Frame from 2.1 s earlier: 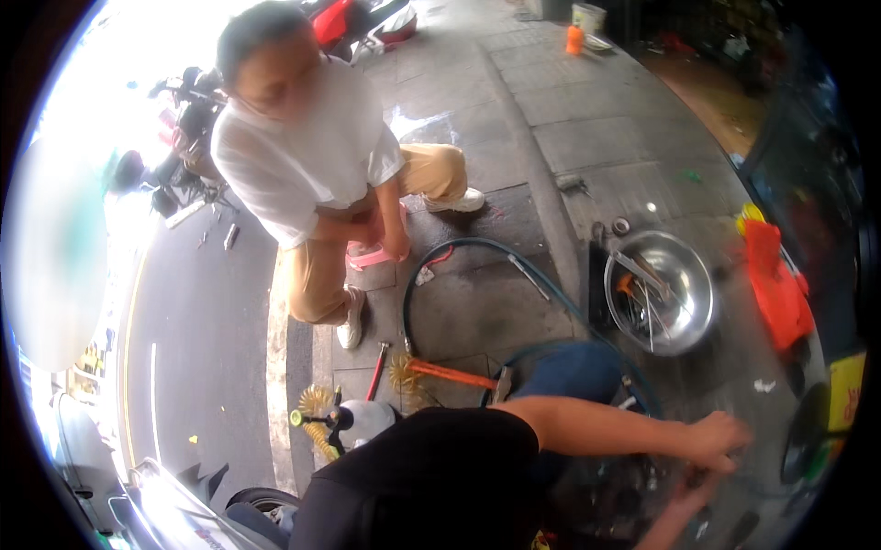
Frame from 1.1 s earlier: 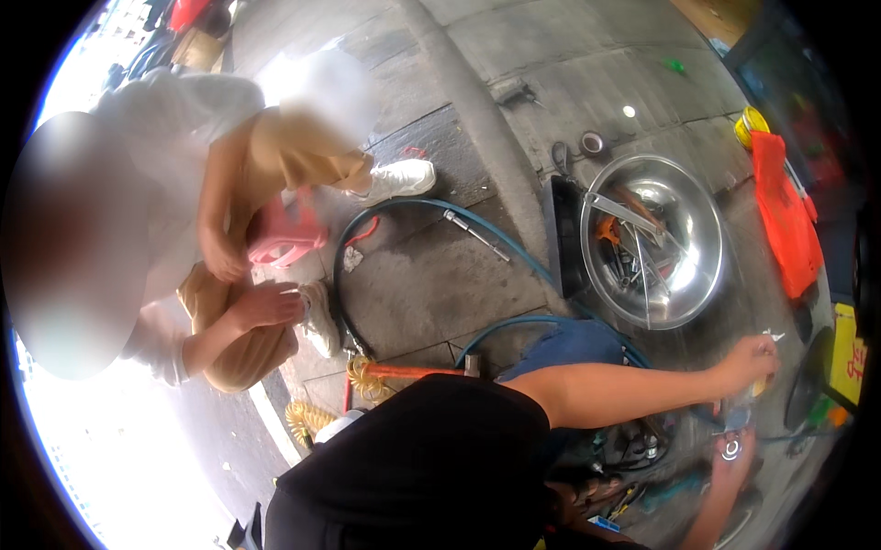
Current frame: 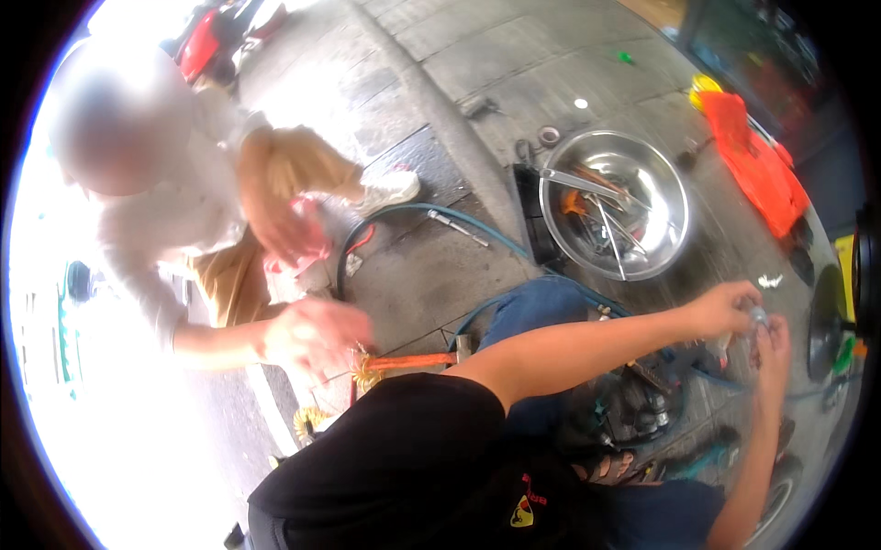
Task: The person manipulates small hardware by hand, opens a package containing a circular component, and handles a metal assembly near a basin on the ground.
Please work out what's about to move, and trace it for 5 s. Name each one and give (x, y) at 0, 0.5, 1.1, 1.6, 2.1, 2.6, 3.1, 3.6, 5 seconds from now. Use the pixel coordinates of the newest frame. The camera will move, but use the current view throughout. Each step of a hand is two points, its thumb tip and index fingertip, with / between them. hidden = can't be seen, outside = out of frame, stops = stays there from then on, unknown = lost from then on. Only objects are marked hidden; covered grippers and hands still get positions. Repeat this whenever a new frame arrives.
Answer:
clear plastic wrapper with small yellow carton: (746, 322) (747, 321) (745, 303) (736, 309) (722, 303) (722, 299) (725, 293) (726, 304) (723, 330)
small steel bearing: (757, 316) hidden hidden hidden (735, 297) hidden hidden hidden (754, 309)
left hand: (749, 328)/(757, 308) (743, 338)/(748, 307) (742, 320)/(743, 287) (739, 293)/(743, 307) (737, 272)/(736, 291) (733, 283)/(733, 290) (737, 275)/(741, 283) (740, 298)/(732, 307) (726, 330)/(740, 307)
right hand: (763, 327)/(763, 323) (768, 306)/(764, 315) (761, 293)/(762, 307) (753, 304)/(755, 289) (748, 310)/(751, 302) (753, 299)/(754, 292) (749, 311)/(755, 310) (739, 305)/(747, 283) (773, 303)/(770, 295)

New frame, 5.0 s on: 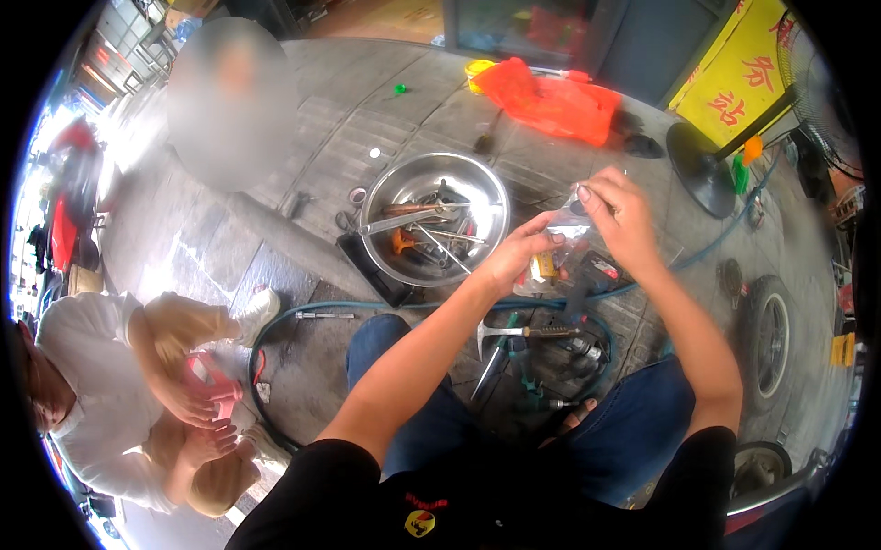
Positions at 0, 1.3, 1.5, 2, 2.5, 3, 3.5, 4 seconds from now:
clear plastic wrapper with small yellow carton: (559, 241) (580, 240) (581, 238) (577, 224) (576, 230) (577, 231) (579, 223) (578, 220)
small steel bearing: (577, 208) (598, 226) (597, 224) (587, 208) (588, 215) stops
left hand: (562, 239)/(572, 216) (573, 238)/(591, 209) (575, 233)/(594, 207) (572, 222)/(582, 219) (571, 215)/(584, 220) (571, 215)/(583, 219) (567, 212)/(574, 214) (567, 208)/(580, 217)
right hand: (585, 191)/(583, 188) (609, 184)/(621, 186) (607, 186)/(621, 189) (597, 217)/(587, 185) (594, 200)/(595, 202) (601, 190)/(599, 205) (589, 205)/(595, 222) (595, 196)/(601, 204)

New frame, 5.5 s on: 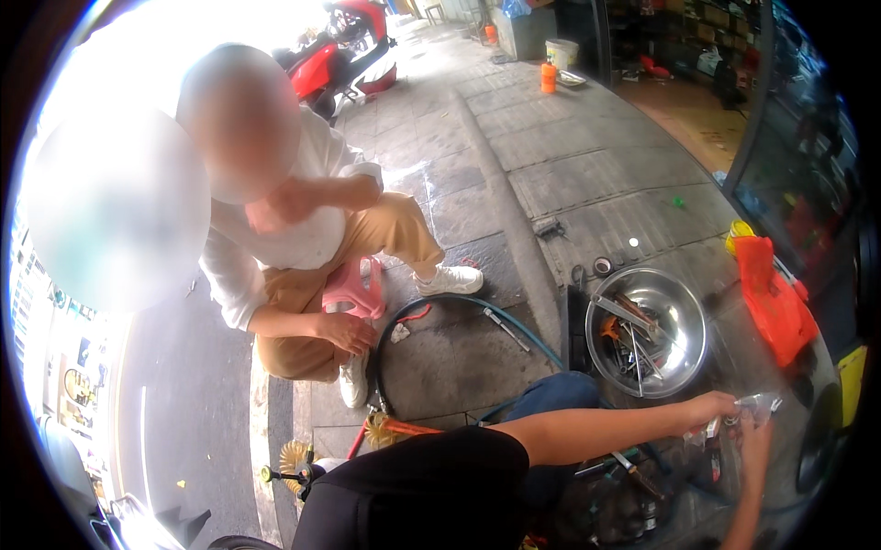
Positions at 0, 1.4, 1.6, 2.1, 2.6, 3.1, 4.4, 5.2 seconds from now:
clear plastic wrapper with small yellow carton: (736, 412) (710, 426) (704, 428) (708, 431) (697, 404) (696, 398) (665, 326) (423, 323)
small steel bearing: hidden hidden hidden hidden (730, 444) (712, 452) (715, 458) hidden
small steel bearing: hidden hidden hidden (728, 428) (732, 417) (712, 438) (713, 447) hidden
left hand: (740, 403)/(741, 415) (736, 390)/(735, 417) (737, 388)/(735, 415) (725, 428)/(741, 413) (721, 384)/(728, 381) (721, 366)/(715, 379) (669, 324)/(676, 317) (427, 329)/(420, 320)
right hand: (748, 408)/(744, 408) (725, 424)/(730, 417) (724, 425)/(726, 419) (720, 449)/(731, 422) (732, 421)/(728, 416) (717, 414)/(707, 425) (717, 419)/(713, 427) (730, 539)/(728, 544)

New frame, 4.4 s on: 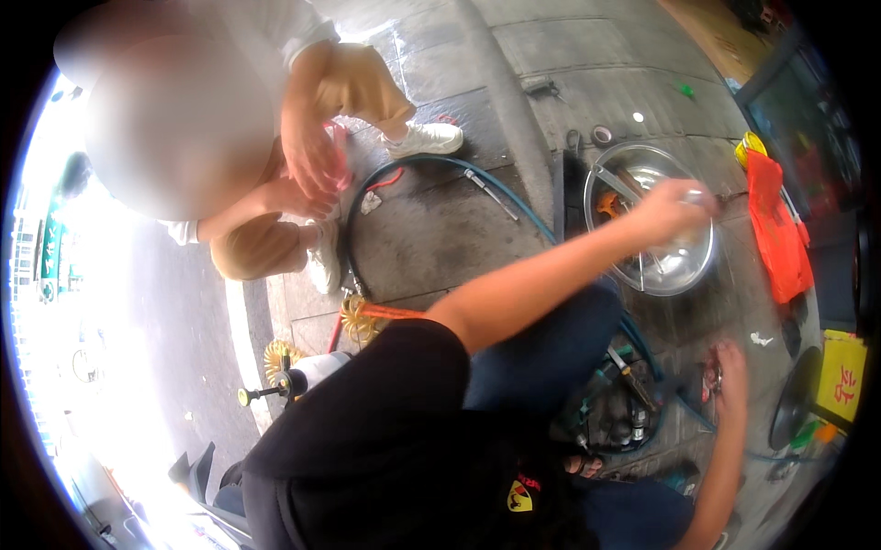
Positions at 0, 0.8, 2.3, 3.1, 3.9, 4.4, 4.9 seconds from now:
clear plastic wrapper with small yellow carton: (688, 220) (396, 189) (457, 212) (702, 247) (662, 368) (661, 353) (655, 314)
small steel bearing: (714, 385) hidden (688, 475) hidden hidden (713, 350) hidden
small steel bearing: (714, 371) hidden (688, 467) hidden (719, 393) hidden hidden
black metal brake backing plate: (624, 430) (624, 430) (624, 430) (622, 428) (700, 377) (670, 348) (662, 301)
red packaging scrap: (387, 179) (389, 179) (463, 209) (704, 291) hidden hidden hidden
left hand: (694, 219)/(701, 214) (400, 195)/(391, 186) (456, 212)/(459, 211) (727, 233)/(721, 235) (693, 382)/(691, 372) (684, 359)/(685, 348) (675, 321)/(673, 308)
right hand: (723, 342)/(717, 349) (709, 473)/(707, 478) (691, 451)/(687, 457) (630, 440)/(635, 439) (714, 387)/(721, 393) (703, 353)/(707, 347) (648, 453)/(648, 447)

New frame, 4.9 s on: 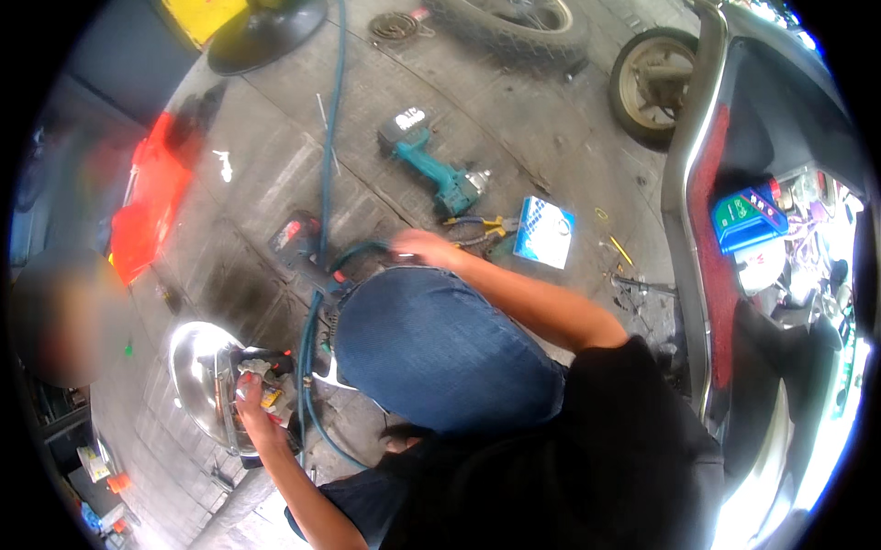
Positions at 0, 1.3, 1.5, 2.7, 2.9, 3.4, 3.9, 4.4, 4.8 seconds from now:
clear plastic wrapper with small yellow carton: (266, 399) (271, 423) (264, 418) (272, 376) (257, 374) (229, 426) hidden hidden hidden
blue and white cardboard box: (545, 231) (545, 231) (545, 231) (453, 215) (312, 308) (250, 530) outside outside (302, 545)
black metal brake backing plate: (257, 374) (256, 388) (248, 382) (254, 351) (239, 359) (210, 401) (214, 425) (210, 455) (201, 472)
left hand: (255, 379)/(251, 371) (249, 400)/(243, 395) (242, 396)/(236, 390) (251, 355)/(255, 346) (235, 356)/(238, 350) (208, 410)/(208, 398) (218, 419)/(214, 412) (213, 449)/(208, 449) (207, 475)/(201, 476)
right hand: (395, 250)/(390, 251) (552, 238)/(553, 239) (546, 236)/(549, 238) (490, 196)/(483, 181) (351, 260)/(339, 242) (269, 471)/(242, 468) (277, 510)/(243, 516) (291, 525)/(250, 514) (283, 508)/(241, 504)

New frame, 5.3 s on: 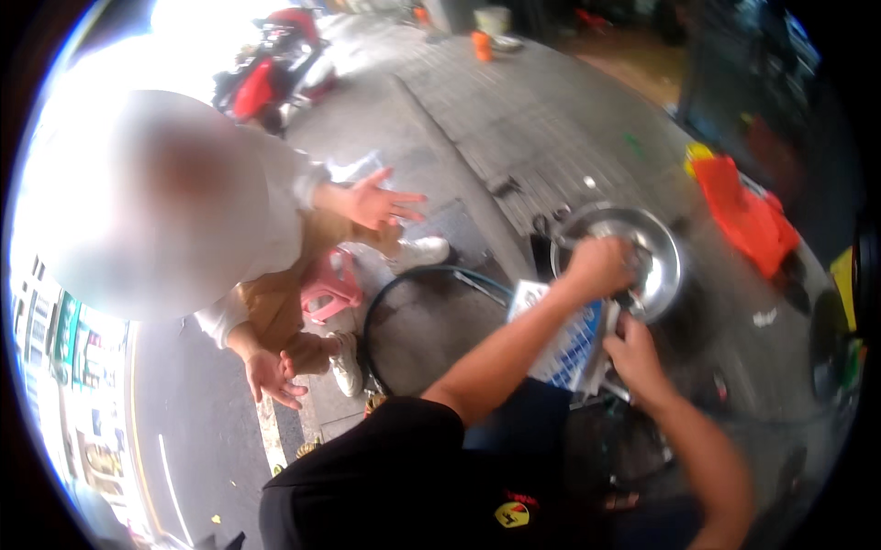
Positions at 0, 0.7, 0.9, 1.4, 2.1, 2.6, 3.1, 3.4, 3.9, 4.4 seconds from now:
blue and white cardboard box: (562, 337) (545, 339) (548, 339) (553, 339) (563, 346) (553, 345) (578, 356) stops
silver ring of brake shoes: hidden hidden hidden hidden hidden (578, 345) (658, 363) (700, 401) (704, 440) hidden
black metal brake backing plate: (626, 268) (588, 257) (595, 261) (604, 260) (612, 273) (596, 274) (594, 283) (591, 284) (618, 298) (639, 301)
left hand: (623, 271)/(616, 255) (587, 257)/(580, 246) (591, 262)/(585, 249) (602, 256)/(595, 243) (609, 271)/(603, 255) (594, 276)/(589, 257) (595, 284)/(591, 273) (587, 283)/(585, 274) (615, 293)/(614, 284) (635, 312)/(632, 297)
right hand: (603, 338)/(598, 322) (567, 346)/(576, 335) (561, 340)/(570, 329) (563, 335)/(553, 314) (569, 357)/(574, 327) (582, 358)/(585, 324) (690, 370)/(690, 334) (716, 412)/(724, 383) (719, 456)/(730, 433) (693, 490)/(698, 480)

